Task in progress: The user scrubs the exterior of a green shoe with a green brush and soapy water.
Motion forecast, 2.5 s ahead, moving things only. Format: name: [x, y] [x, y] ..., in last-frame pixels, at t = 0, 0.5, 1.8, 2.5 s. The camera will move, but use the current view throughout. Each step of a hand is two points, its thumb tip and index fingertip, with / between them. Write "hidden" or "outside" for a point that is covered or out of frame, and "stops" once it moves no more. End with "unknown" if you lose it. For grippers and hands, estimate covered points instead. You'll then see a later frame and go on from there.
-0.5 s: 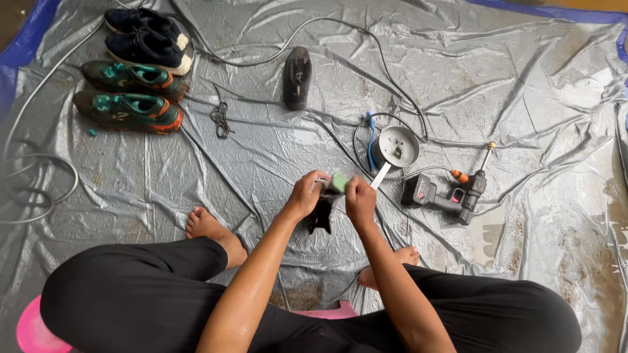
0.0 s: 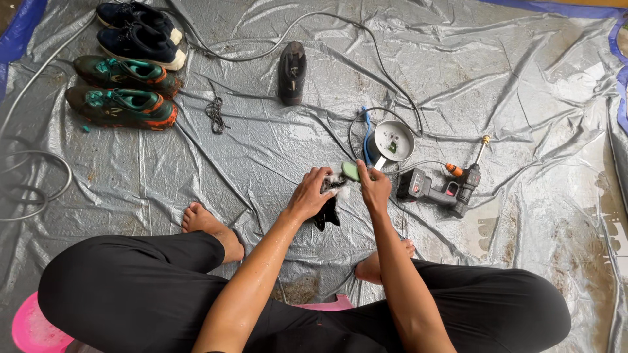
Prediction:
green scrub brush: [351, 172] [354, 178] [336, 177] [338, 176]
right hand: [356, 162]/[359, 182] [366, 170]/[366, 184] [355, 167]/[354, 176] [351, 167]/[346, 177]

